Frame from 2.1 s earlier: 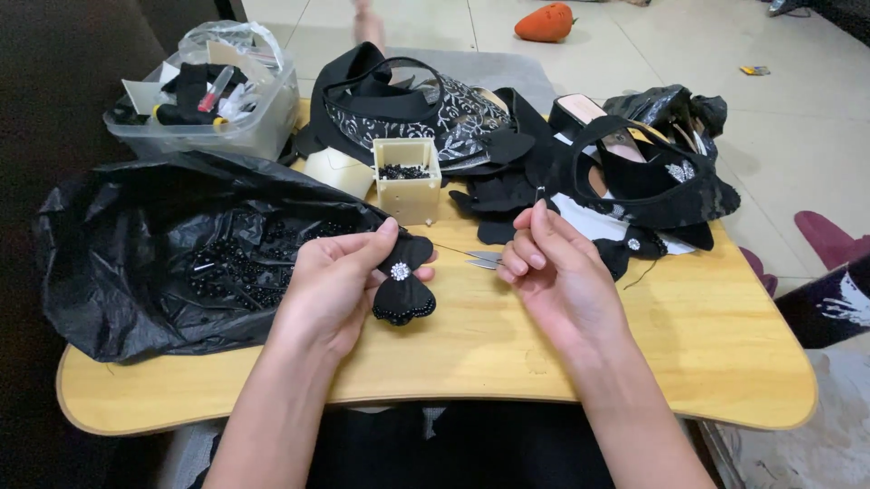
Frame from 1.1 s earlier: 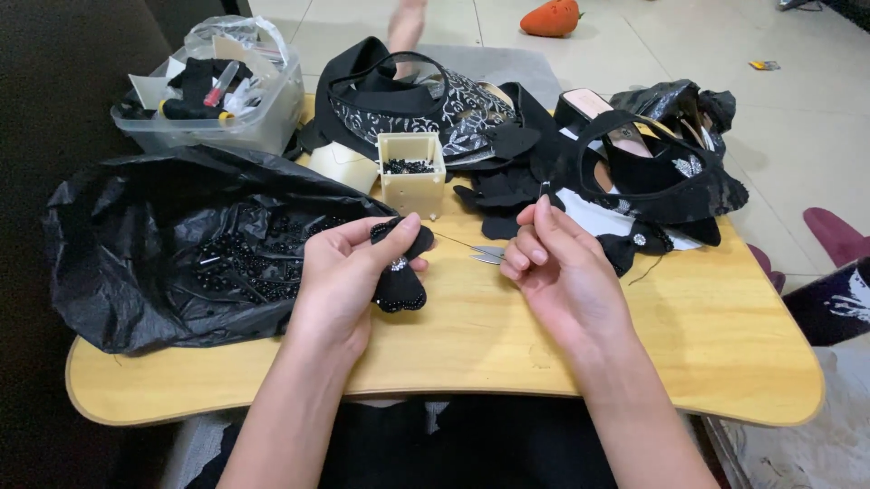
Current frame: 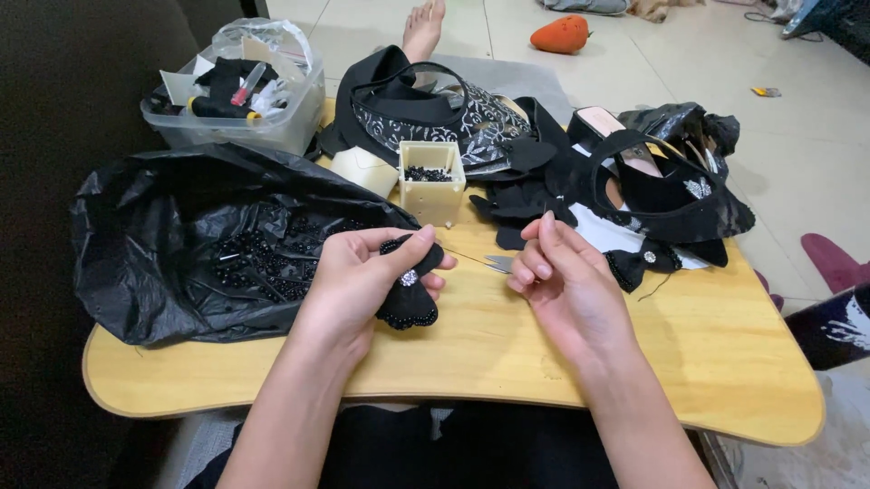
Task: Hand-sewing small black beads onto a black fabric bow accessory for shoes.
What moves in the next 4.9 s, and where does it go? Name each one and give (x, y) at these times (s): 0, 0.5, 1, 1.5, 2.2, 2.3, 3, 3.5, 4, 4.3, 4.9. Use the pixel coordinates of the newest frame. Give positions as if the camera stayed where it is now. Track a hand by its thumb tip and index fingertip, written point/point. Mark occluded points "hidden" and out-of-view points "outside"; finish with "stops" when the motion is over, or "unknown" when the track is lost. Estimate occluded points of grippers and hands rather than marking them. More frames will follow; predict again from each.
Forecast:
black fabric bow with rhinestone center: (408, 281) (410, 275) (415, 272) (408, 265) (421, 256) (422, 255) (422, 256) (419, 261) (424, 280) (442, 286) (447, 248)
sewing needle with black thread: (549, 209) (540, 209) (542, 209) (551, 206) (556, 203) (556, 204) (553, 205) (554, 206) (591, 193) (589, 195) (527, 208)
left hand: (432, 229)/(434, 244) (414, 210)/(430, 239) (418, 205)/(432, 229) (415, 213)/(421, 226) (382, 198)/(426, 230) (385, 199)/(426, 230) (400, 198)/(429, 226) (436, 224)/(427, 226) (441, 266)/(442, 249) (437, 255)/(433, 241) (427, 224)/(425, 202)
right hand: (550, 212)/(527, 232) (542, 213)/(521, 233) (544, 214)/(518, 233) (552, 211)/(528, 229) (558, 208)/(534, 225) (557, 210)/(533, 226) (554, 210)/(531, 226) (555, 209)/(530, 225) (589, 194)/(564, 209) (588, 199)/(561, 214) (535, 222)/(509, 217)

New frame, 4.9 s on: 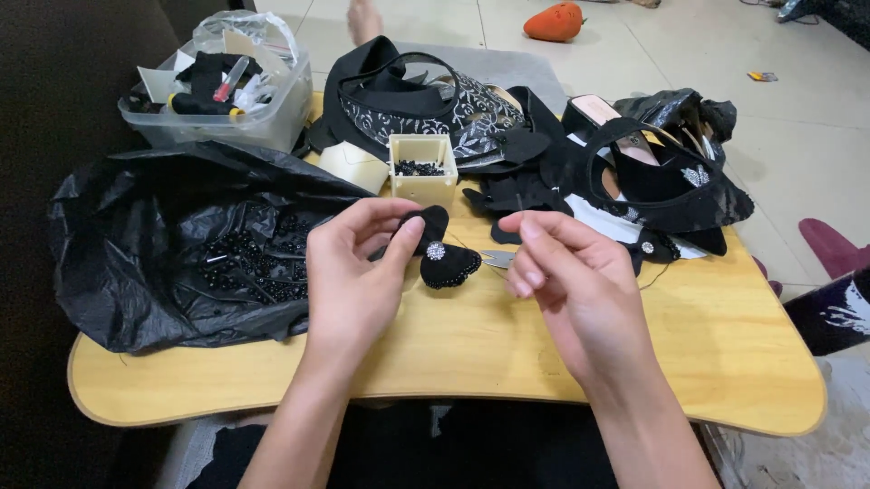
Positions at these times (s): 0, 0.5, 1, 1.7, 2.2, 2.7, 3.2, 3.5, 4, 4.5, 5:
black fabric bow with rhinestone center: (439, 251) (459, 250) (461, 249) (464, 251) (460, 252) (464, 254) (469, 256) (471, 261) (451, 254) (464, 262) (487, 274)
sewing needle with black thread: (521, 209) (468, 230) (466, 230) (471, 230) (471, 231) (471, 232) (477, 232) (481, 235) (462, 240) hidden hidden
left hand: (418, 227)/(415, 203) (446, 231)/(443, 213) (454, 231)/(450, 216) (456, 234)/(454, 214) (449, 234)/(447, 217) (456, 235)/(453, 218) (463, 239)/(461, 220) (463, 245)/(468, 225) (442, 238)/(450, 220) (447, 238)/(448, 217) (465, 251)/(465, 226)
right hand: (529, 224)/(502, 218) (480, 255)/(462, 243) (477, 256)/(460, 248) (480, 254)/(465, 246) (484, 253)/(466, 251) (484, 253)/(466, 251) (488, 251)/(472, 255) (488, 253)/(475, 260) (465, 267)/(457, 254) (532, 210)/(519, 217) (513, 227)/(485, 238)

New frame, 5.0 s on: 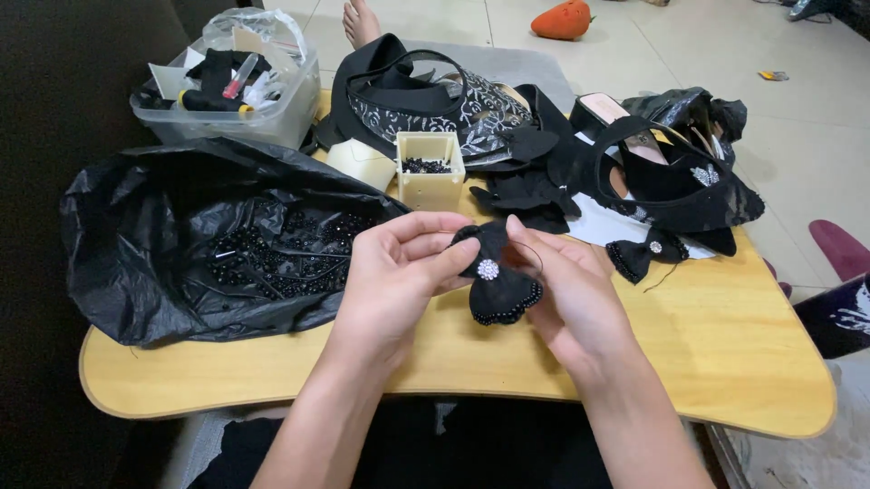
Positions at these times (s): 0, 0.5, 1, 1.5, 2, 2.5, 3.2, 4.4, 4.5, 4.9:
black fabric bow with rhinestone center: (492, 273) (487, 286) (480, 284) (438, 266) (450, 278) (466, 282) (473, 272) (443, 257) stops
sewing needle with black thread: hidden hidden (593, 212) (600, 205) (610, 199) (565, 201) (500, 241) (522, 227) (516, 230) (503, 243)
left hand: (470, 250)/(470, 225) (475, 257)/(466, 233) (468, 254)/(455, 226) (429, 237)/(439, 218) (456, 259)/(450, 234) (464, 262)/(472, 245) (473, 238)/(464, 222) (459, 242)/(462, 245) (460, 240)/(463, 245) (455, 244)/(464, 254)
right hand: (518, 226)/(490, 238) (517, 229)/(499, 235) (605, 203)/(597, 208) (621, 194)/(609, 199) (632, 188)/(626, 198) (567, 206)/(553, 219) (510, 249)/(503, 251) (534, 237)/(518, 232) (523, 238)/(512, 232) (515, 252)/(511, 241)

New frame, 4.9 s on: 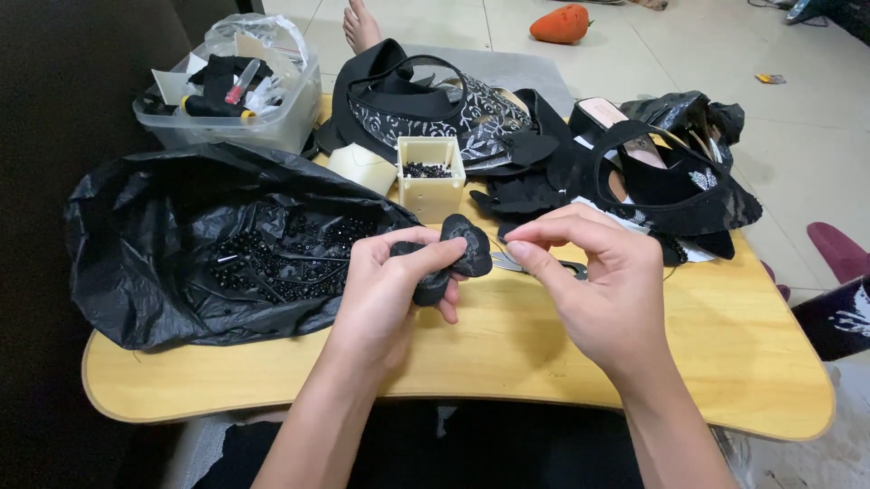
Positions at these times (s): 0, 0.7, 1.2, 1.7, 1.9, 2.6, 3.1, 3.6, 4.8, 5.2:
black fabric bow with rhinestone center: (443, 259) (446, 280) (463, 302) (440, 280) (436, 276) stops
sewing needle with black thread: (503, 243) (590, 199) (614, 192) (487, 259) stops
left hand: (456, 244)/(464, 254) (449, 263)/(454, 280) (480, 294)/(475, 309) (456, 268)/(454, 285) (449, 266)/(444, 280) (448, 263)/(443, 280) (447, 263)/(443, 279) (447, 263)/(445, 279) (447, 266)/(447, 278) (455, 263)/(450, 276)
right hand: (515, 252)/(512, 242) (591, 207)/(592, 206) (617, 187)/(607, 182) (509, 261)/(499, 259) (509, 264)/(494, 259) (499, 269)/(487, 264) (496, 269)/(486, 264) (498, 269)/(487, 262) (493, 272)/(482, 267) (490, 270)/(480, 237)

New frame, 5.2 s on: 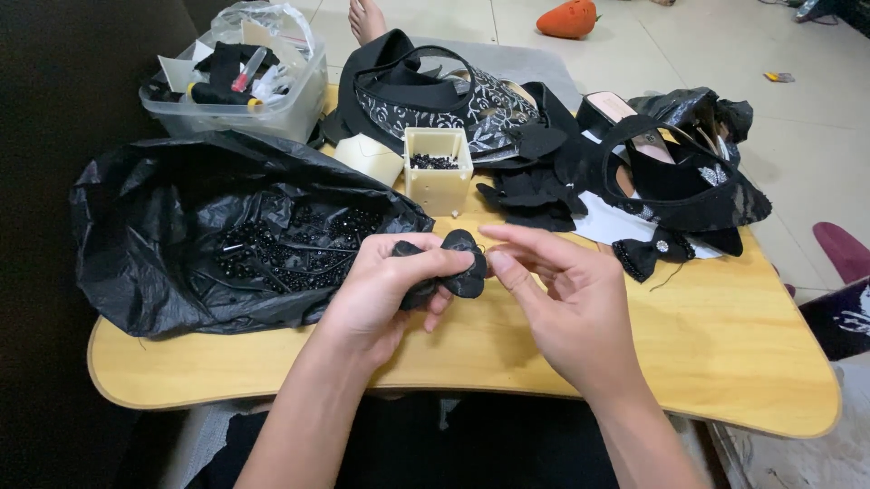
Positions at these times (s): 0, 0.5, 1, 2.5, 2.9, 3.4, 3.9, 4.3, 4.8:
black fabric bow with rhinestone center: (440, 268) (431, 255) (435, 247) (441, 265) stops
left hand: (460, 258)/(454, 272) (456, 243)/(459, 247) (462, 239)/(464, 238) (460, 250)/(464, 261) (457, 251)/(460, 265) (464, 252)/(472, 258) (465, 250)/(475, 258) (466, 250)/(478, 258) (463, 251)/(471, 262)
right hand: (494, 266)/(484, 233) (514, 250)/(508, 240) (500, 247)/(490, 216) (508, 248)/(498, 251) (509, 255)/(502, 256) (503, 254)/(494, 255) (498, 255)/(486, 254) (500, 253)/(489, 250) (504, 255)/(496, 252)

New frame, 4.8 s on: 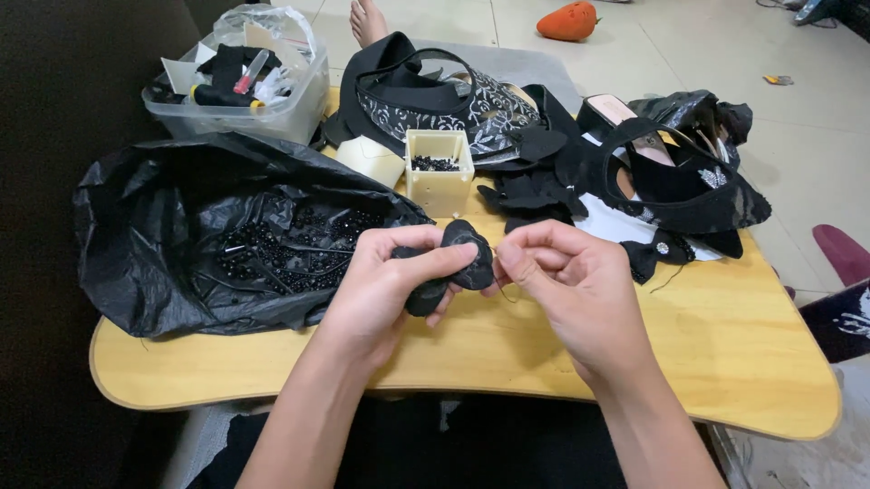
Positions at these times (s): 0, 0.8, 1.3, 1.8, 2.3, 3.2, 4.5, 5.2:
black fabric bow with rhinestone center: (444, 266) (429, 262) (432, 263) (437, 261) (437, 262) (440, 264) (452, 260) (440, 241)
sewing needle with black thread: (496, 250) (491, 246) (487, 247) (486, 249) (489, 252) (488, 253) (540, 196) (499, 266)
left hand: (463, 251)/(471, 262) (443, 245)/(453, 253) (446, 247)/(455, 255) (451, 245)/(460, 252) (451, 248)/(462, 253) (456, 250)/(462, 255) (474, 256)/(478, 257) (465, 239)/(466, 224)
right hand: (505, 256)/(496, 252) (510, 259)/(502, 251) (508, 261)/(501, 253) (499, 259)/(493, 258) (500, 261)/(494, 260) (497, 262)/(493, 257) (545, 187)/(545, 197) (503, 239)/(488, 214)

